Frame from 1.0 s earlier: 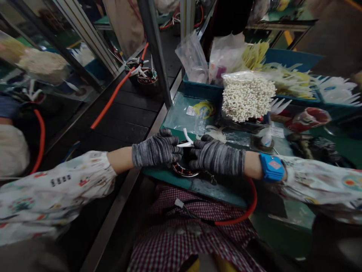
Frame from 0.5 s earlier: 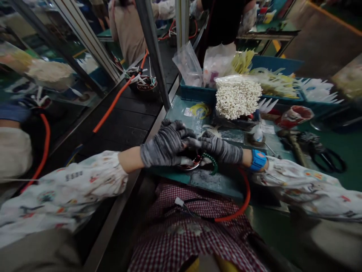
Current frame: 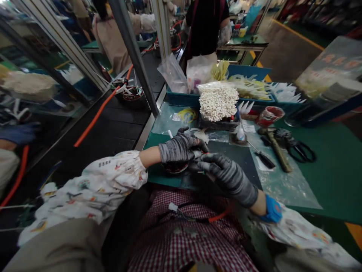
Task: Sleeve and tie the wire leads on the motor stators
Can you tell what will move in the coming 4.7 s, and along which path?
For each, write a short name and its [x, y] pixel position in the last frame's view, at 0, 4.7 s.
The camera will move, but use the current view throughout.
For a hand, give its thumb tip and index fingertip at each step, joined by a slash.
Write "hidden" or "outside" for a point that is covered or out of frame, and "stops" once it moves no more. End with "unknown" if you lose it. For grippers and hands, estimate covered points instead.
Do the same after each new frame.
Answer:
motor stator with orange cable: [177, 161] [181, 172]
right hand: [206, 172]/[198, 165] [190, 183]/[180, 178]

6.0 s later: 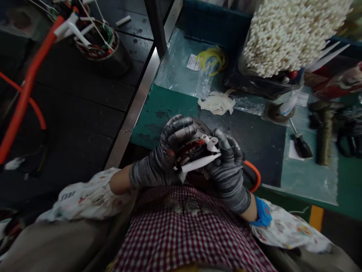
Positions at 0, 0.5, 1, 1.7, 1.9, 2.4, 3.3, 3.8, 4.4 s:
motor stator with orange cable: [195, 150] [201, 144] [206, 140] [189, 123] [194, 123] [191, 121] [193, 124] [188, 126] [190, 124]
left hand: [191, 184]/[196, 133] [207, 166]/[199, 131] [208, 160]/[211, 127] [188, 126]/[192, 98] [189, 132]/[193, 127] [175, 141]/[192, 131] [196, 141]/[194, 134] [199, 139]/[198, 136] [199, 140]/[196, 135]
right hand: [200, 155]/[206, 136] [211, 159]/[207, 143] [212, 161]/[207, 142] [196, 112]/[194, 112] [223, 112]/[218, 101] [275, 73]/[286, 70] [217, 172]/[209, 168] [194, 119]/[191, 122] [200, 142]/[196, 140]

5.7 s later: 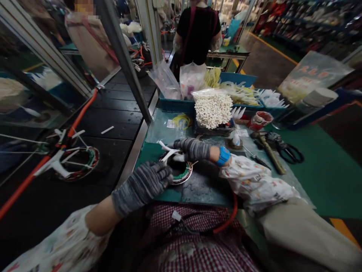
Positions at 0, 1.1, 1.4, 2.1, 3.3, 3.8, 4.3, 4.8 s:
motor stator with orange cable: [178, 168] [175, 166] [176, 165] [173, 167] [170, 167] [172, 167] [172, 164] [174, 169]
small white glue bottle: [236, 139] [236, 139] [236, 139] [236, 139] [236, 139] [235, 139] [220, 158] [196, 190]
left hand: [165, 175]/[172, 177] [180, 180]/[173, 176] [178, 183]/[173, 175] [178, 182]/[175, 174] [173, 179]/[174, 178] [167, 157]/[169, 153] [170, 156]/[169, 150] [171, 163]/[169, 150]
right hand: [176, 158]/[170, 149] [211, 190]/[211, 188] [194, 211]/[187, 207] [178, 170]/[174, 168] [186, 153]/[182, 154] [232, 139]/[236, 138] unknown

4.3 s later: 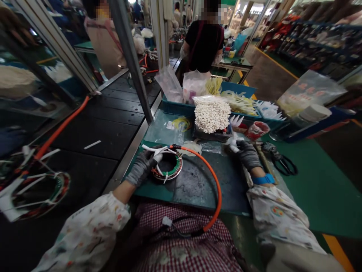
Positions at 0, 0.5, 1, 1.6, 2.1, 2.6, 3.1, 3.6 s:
motor stator with orange cable: [167, 164] [169, 169] [171, 180] [172, 181] [174, 182] [172, 182] [181, 178] [188, 170]
small white glue bottle: [215, 163] [188, 191] [188, 201] [190, 200] [187, 200] [188, 200] [204, 192] [207, 188]
left hand: [166, 156]/[165, 150] [166, 163]/[166, 150] [163, 199]/[169, 174] [166, 204]/[172, 177] [165, 209]/[174, 180] [166, 214]/[172, 181] [187, 190]/[190, 169] [203, 174]/[200, 162]

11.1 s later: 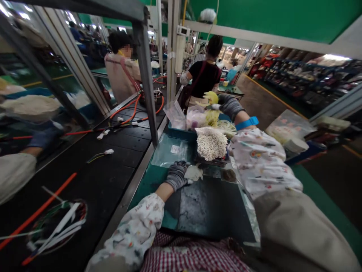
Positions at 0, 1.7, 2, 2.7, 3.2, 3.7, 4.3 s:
clump of off-white tape scraps: [193, 174] [194, 174] [193, 175] [182, 166] [185, 164] [184, 155] [184, 151]
left hand: [190, 183]/[189, 166] [191, 184]/[187, 174] [186, 182]/[181, 174] [180, 175]/[178, 166] [183, 171]/[179, 159] [179, 162]/[178, 151] [168, 175]/[170, 167]

